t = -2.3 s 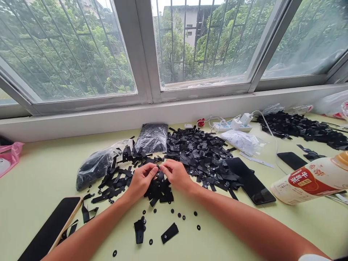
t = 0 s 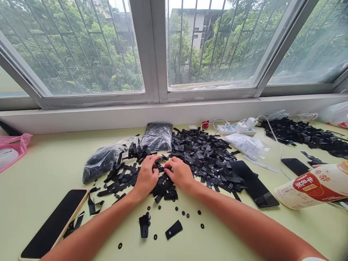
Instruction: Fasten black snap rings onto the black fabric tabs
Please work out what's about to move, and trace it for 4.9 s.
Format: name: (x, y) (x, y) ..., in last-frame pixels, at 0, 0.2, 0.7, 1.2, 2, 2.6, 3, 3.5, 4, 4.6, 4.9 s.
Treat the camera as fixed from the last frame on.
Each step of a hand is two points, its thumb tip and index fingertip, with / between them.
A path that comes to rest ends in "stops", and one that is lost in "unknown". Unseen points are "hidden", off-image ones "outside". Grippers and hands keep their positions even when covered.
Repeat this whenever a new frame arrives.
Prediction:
black fabric tab: hidden hidden hidden hidden hidden hidden hidden (165, 150) (166, 158) (163, 164) (162, 167)
left hand: (155, 168)/(162, 158) (160, 169)/(166, 162) (163, 165)/(163, 169) (165, 167)/(166, 171) (162, 169)/(159, 176) (164, 166)/(161, 173) (145, 158)/(137, 153) (160, 164)/(157, 153) (165, 165)/(164, 170) (165, 167)/(167, 174) (166, 168)/(166, 176)
right hand: (166, 170)/(165, 169) (168, 166)/(165, 165) (170, 161)/(169, 157) (166, 165)/(162, 166) (165, 167)/(161, 161) (165, 167)/(166, 170) (183, 149)/(186, 145) (174, 145)/(175, 154) (169, 154)/(170, 156) (165, 162)/(166, 161) (164, 166)/(162, 168)

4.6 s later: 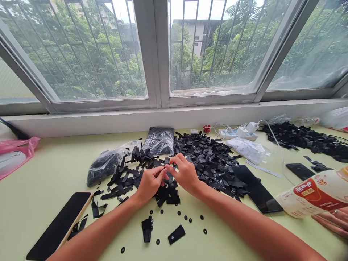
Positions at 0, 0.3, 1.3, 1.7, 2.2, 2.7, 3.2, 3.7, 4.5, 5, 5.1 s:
black fabric tab: (166, 167) (165, 170) (166, 171) (166, 167) (149, 171) hidden hidden hidden hidden hidden hidden
left hand: (168, 171)/(169, 178) (168, 172)/(169, 180) (164, 169)/(162, 179) (166, 169)/(164, 178) (153, 164)/(150, 172) (151, 163)/(148, 158) (156, 164)/(156, 161) (167, 168)/(169, 172) (166, 169)/(168, 176) (167, 174)/(170, 181) (167, 173)/(169, 181)
right hand: (167, 165)/(169, 165) (167, 170)/(165, 172) (169, 166)/(172, 173) (168, 168)/(166, 166) (173, 162)/(175, 165) (190, 149)/(190, 151) (192, 147)/(190, 148) (170, 158)/(168, 157) (168, 169)/(167, 173) (169, 171)/(170, 179) (169, 170)/(169, 180)

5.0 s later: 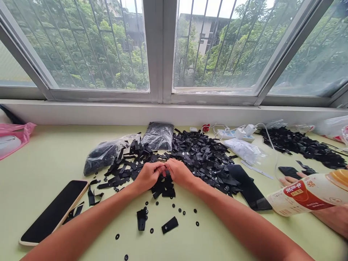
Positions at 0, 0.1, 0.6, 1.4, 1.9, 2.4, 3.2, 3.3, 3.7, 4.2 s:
black fabric tab: (164, 167) (165, 167) (161, 166) (161, 171) (155, 174) stops
left hand: (164, 167)/(166, 175) (164, 167)/(165, 175) (162, 170)/(162, 175) (160, 174)/(158, 179) (160, 173)/(159, 178) stops
right hand: (166, 165)/(166, 173) (166, 164)/(165, 174) (164, 167)/(159, 164) (164, 174)/(163, 174) (220, 156)/(226, 160) (260, 179)/(254, 175) (267, 193)/(262, 185) (271, 194)/(263, 187) (271, 194)/(262, 187) (240, 188)/(253, 180)

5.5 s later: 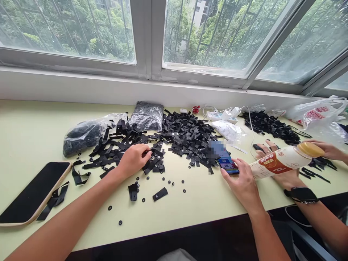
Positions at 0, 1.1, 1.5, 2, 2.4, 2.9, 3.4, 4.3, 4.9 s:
black fabric tab: (146, 153) (145, 153) (145, 153) (145, 153) (146, 153) (145, 153) (145, 152) (156, 148) (153, 149)
right hand: (223, 169)/(232, 158) (224, 171)/(231, 163) (225, 172)/(230, 169) (224, 172)/(229, 169) (225, 171)/(231, 167) (225, 171)/(230, 168) (213, 152)/(212, 152) (156, 145)/(156, 140) (157, 146)/(157, 146)

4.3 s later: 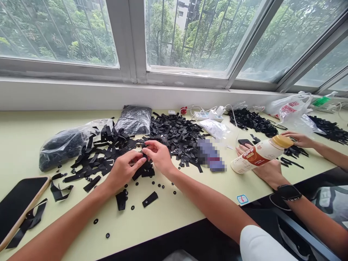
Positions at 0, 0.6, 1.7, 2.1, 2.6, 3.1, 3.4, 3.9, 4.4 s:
black fabric tab: hidden hidden hidden hidden hidden hidden (166, 141) (141, 156) (143, 155)
left hand: (144, 159)/(144, 157) (140, 155)/(137, 155) (142, 160)/(143, 161) (142, 160)/(142, 163) (140, 159)/(140, 163) (131, 157)/(125, 163) (134, 155)/(132, 149) (144, 161)/(145, 156) (142, 160)/(144, 161)
right hand: (143, 149)/(144, 145) (144, 151)/(144, 151) (141, 156)/(137, 156) (144, 152)/(141, 154) (142, 157)/(140, 155) (166, 143)/(169, 140) (167, 139)/(165, 141) (143, 154)/(141, 155) unknown

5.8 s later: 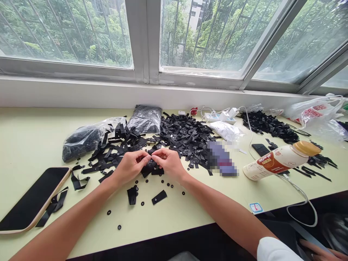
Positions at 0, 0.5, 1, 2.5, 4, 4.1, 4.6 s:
black fabric tab: (151, 159) (141, 157) hidden hidden hidden hidden hidden
left hand: (151, 158)/(150, 163) (147, 156)/(146, 157) (145, 152)/(144, 143) (150, 159)/(153, 161) (149, 157)/(151, 157) (149, 157)/(150, 157) (149, 159)/(153, 149)
right hand: (153, 157)/(151, 157) (163, 147)/(163, 146) (178, 138)/(177, 138) (153, 159)/(150, 158) (152, 157)/(151, 154) stops

